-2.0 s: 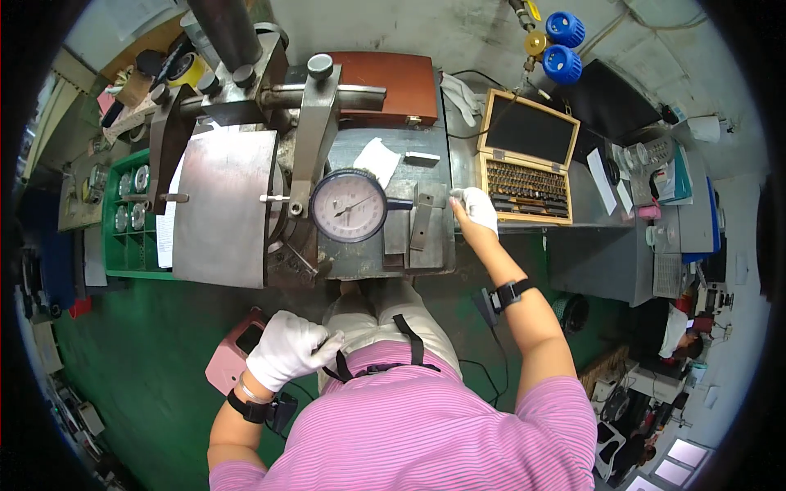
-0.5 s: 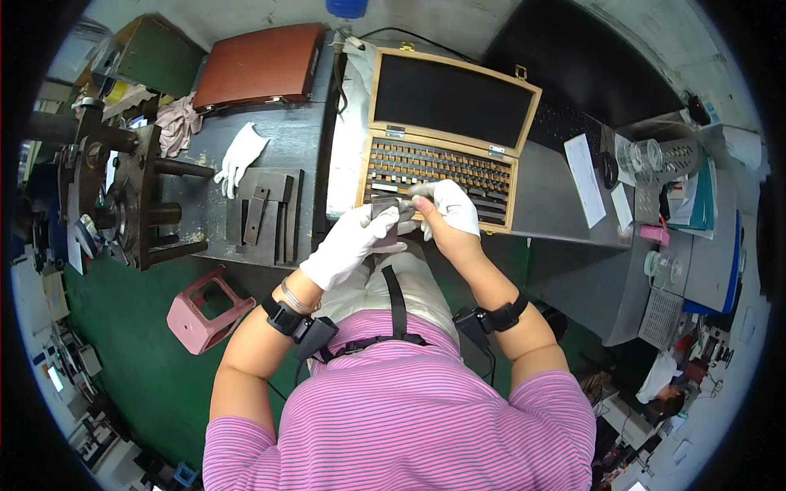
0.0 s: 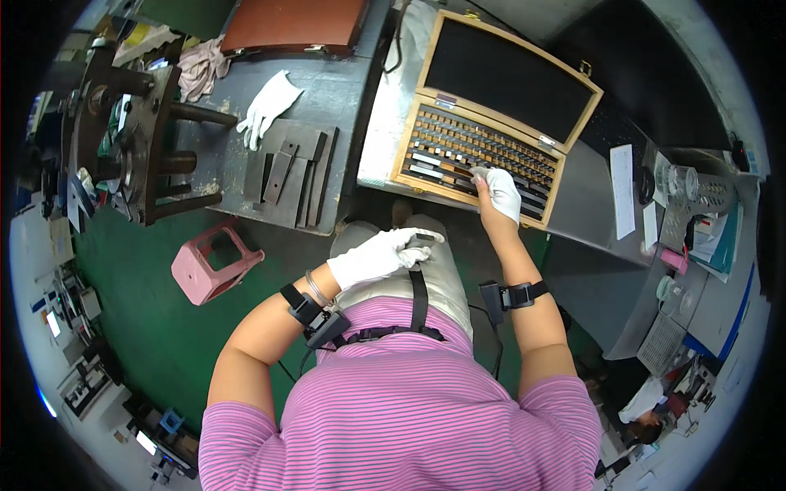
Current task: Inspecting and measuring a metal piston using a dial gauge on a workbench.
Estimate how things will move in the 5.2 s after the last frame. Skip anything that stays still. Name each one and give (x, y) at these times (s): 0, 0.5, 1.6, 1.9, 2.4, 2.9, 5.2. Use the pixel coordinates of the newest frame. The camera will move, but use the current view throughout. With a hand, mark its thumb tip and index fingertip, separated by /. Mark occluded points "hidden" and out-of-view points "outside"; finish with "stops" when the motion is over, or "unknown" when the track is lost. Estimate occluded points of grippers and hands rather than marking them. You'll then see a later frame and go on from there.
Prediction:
long steel gauge block: (420, 241) (408, 245) (389, 232) (387, 228) (386, 231) (386, 231) (389, 224)
small steel gauge block: (478, 172) (423, 160) (446, 165) hidden hidden hidden hidden
left hand: (426, 256)/(441, 241) (409, 261)/(428, 243) (395, 241)/(408, 224) (396, 237)/(407, 219) (396, 241)/(404, 222) (396, 243)/(404, 222) (399, 230)/(405, 213)
right hand: (476, 178)/(475, 173) (432, 162)/(435, 168) (455, 171)/(457, 172) (449, 178)/(459, 170) (447, 177)/(457, 172) (462, 163)/(464, 165) (514, 195)/(524, 196)

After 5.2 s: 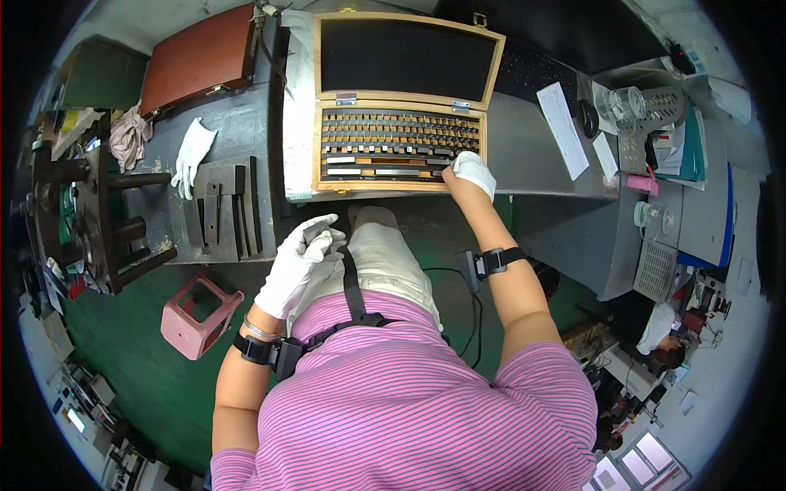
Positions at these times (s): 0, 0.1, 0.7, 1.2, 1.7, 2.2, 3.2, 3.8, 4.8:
long steel gauge block: (322, 232) (322, 232) (323, 237) (316, 240) (312, 237) (306, 232) (245, 273) (177, 411) (88, 365)
small steel gauge block: hidden (454, 162) (456, 151) (415, 143) hidden hidden hidden hidden hidden
left hand: (328, 235)/(333, 218) (327, 236)/(332, 218) (326, 241)/(332, 221) (322, 244)/(328, 223) (319, 243)/(324, 220) (313, 230)/(326, 214) (249, 271)/(276, 275) (173, 410)/(195, 391) (85, 368)/(101, 350)
right hand: (447, 167)/(458, 166) (451, 165)/(461, 165) (457, 152)/(457, 150) (410, 135)/(419, 144) (396, 132)/(412, 129) (399, 131)/(407, 127) (257, 284)/(251, 271) (188, 407)/(183, 402) (95, 368)/(92, 362)

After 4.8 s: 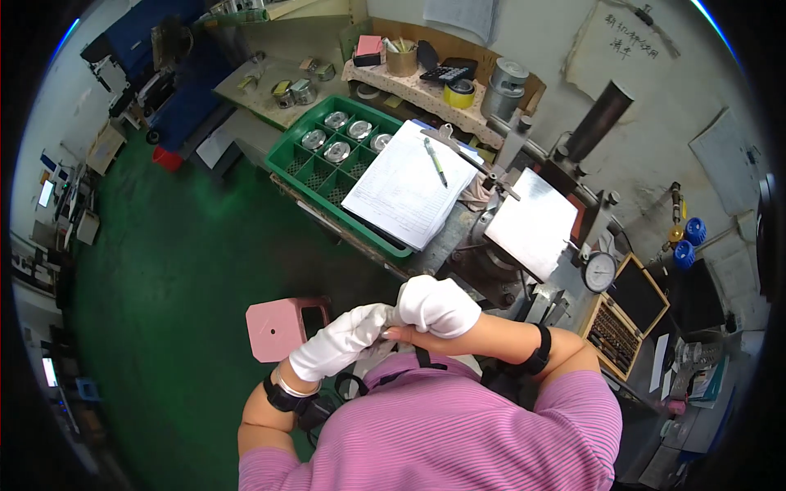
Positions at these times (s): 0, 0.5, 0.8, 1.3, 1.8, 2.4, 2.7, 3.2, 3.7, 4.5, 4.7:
long steel gauge block: (388, 322) (380, 250) (372, 237) (416, 242) (463, 225) (540, 237) (547, 215) (538, 208) (551, 218) stops
left hand: (380, 319)/(403, 322) (381, 239)/(389, 274) (377, 230)/(376, 269) (422, 246)/(405, 276) (474, 187)/(500, 246) (478, 193)/(510, 250) (456, 181)/(487, 242) (448, 176)/(479, 237) (505, 191)/(511, 184) (522, 210)/(541, 198) (522, 209)/(543, 198)
right hand: (389, 334)/(414, 328) (377, 265)/(402, 270) (368, 256)/(388, 263) (405, 262)/(425, 276) (450, 247)/(483, 211) (530, 254)/(546, 238) (550, 225)/(562, 219) (546, 222)/(553, 225) (583, 259)/(598, 242) (551, 259)/(558, 246) (550, 262)/(555, 250)

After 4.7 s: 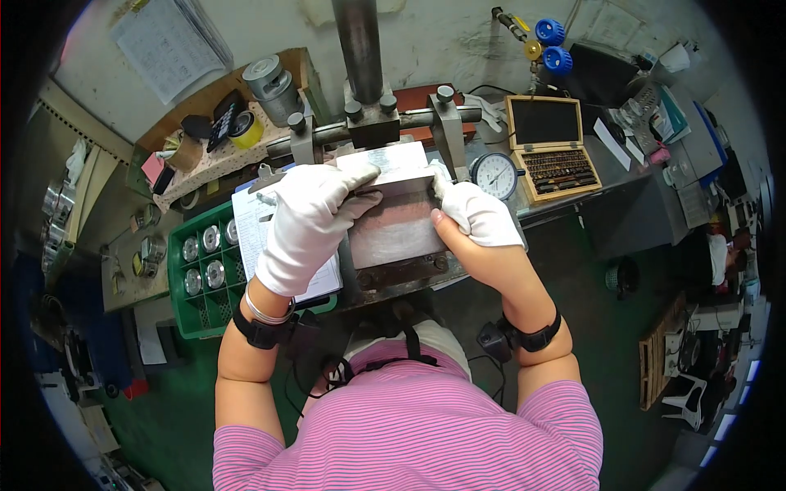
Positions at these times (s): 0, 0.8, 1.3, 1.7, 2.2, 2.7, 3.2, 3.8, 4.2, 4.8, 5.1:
long steel gauge block: (400, 185) (407, 184) (407, 183) (411, 184) (395, 186) (381, 192) (373, 192) (387, 187) stops
dark flat metal bar with a hole: hidden hidden hidden hidden hidden hidden hidden (488, 230) (489, 232) (470, 142) (459, 136)
left hand: (367, 199)/(372, 173) (369, 247)/(342, 179) (381, 233)/(349, 172) (373, 208)/(351, 183) (361, 202)/(348, 186) (341, 207)/(343, 180) (333, 215)/(329, 184) (422, 310)/(413, 307) (505, 282)/(462, 223) (496, 222)/(492, 206) (491, 223)/(490, 206)
right hand: (435, 219)/(431, 199) (448, 212)/(451, 156) (438, 203)/(447, 157) (437, 212)/(444, 171) (436, 219)/(433, 187) (457, 221)/(456, 186) (537, 205)/(543, 223) (487, 217)/(505, 217) (482, 216)/(494, 213) (469, 151)/(464, 156) (462, 146)/(459, 149)

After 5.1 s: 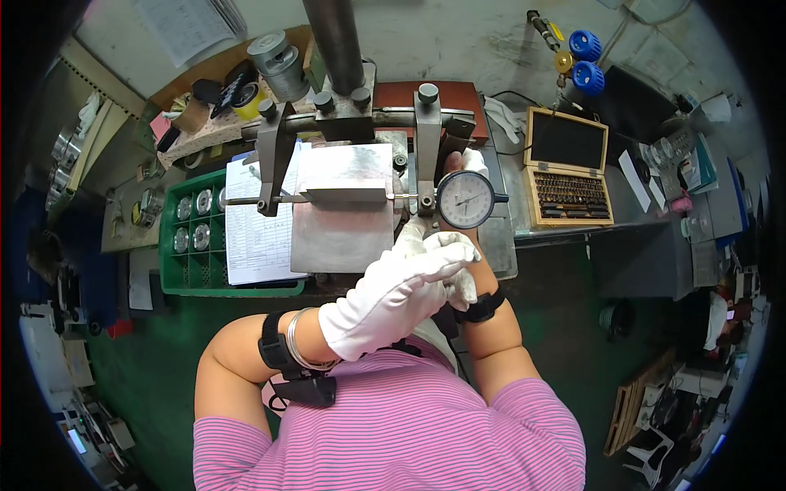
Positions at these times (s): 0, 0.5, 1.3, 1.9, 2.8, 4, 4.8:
dark flat metal bar with a hole: (454, 142) (471, 151) (454, 144) (491, 155) (502, 180) (486, 239) (486, 239)
left hand: (449, 254)/(460, 232) (447, 250)/(458, 232) (451, 252)/(455, 231) (467, 307)/(465, 249) (385, 370)/(428, 317) (294, 331)/(318, 287) (253, 270)/(270, 249)
right hand: (456, 154)/(454, 156) (472, 159)/(462, 160) (460, 159)/(446, 164) (490, 164)/(477, 168) (498, 185)/(499, 195) (423, 98)/(451, 83) (434, 89)/(481, 85)

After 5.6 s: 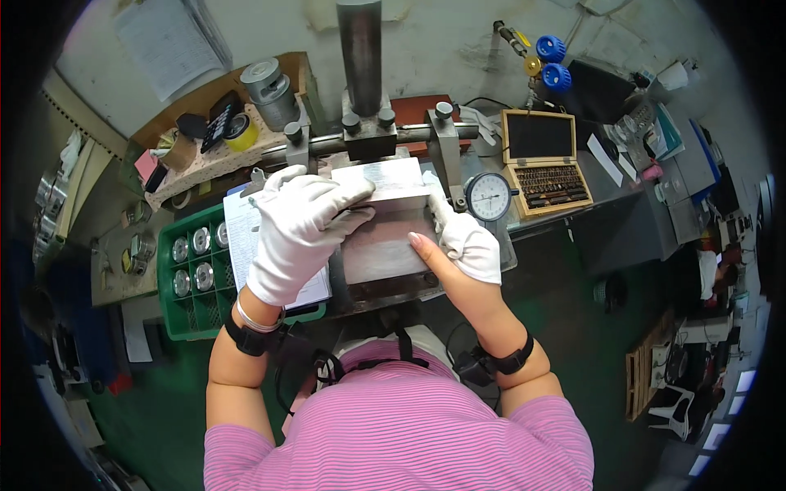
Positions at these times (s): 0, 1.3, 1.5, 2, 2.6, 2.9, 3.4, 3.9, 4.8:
left hand: (361, 214)/(364, 191) (360, 215)/(363, 189) (355, 215)/(361, 188) (354, 216)/(360, 188) (354, 216)/(361, 188) (354, 217)/(362, 188) (359, 230)/(359, 177) (381, 249)/(362, 169) (366, 216)/(365, 189)
right hand: (415, 236)/(429, 187) (412, 242)/(423, 195) (412, 240)/(422, 191) (411, 240)/(421, 194) (411, 240)/(420, 195) (412, 240)/(420, 194) (414, 240)/(424, 195) (434, 236)/(452, 191) (419, 242)/(431, 231)

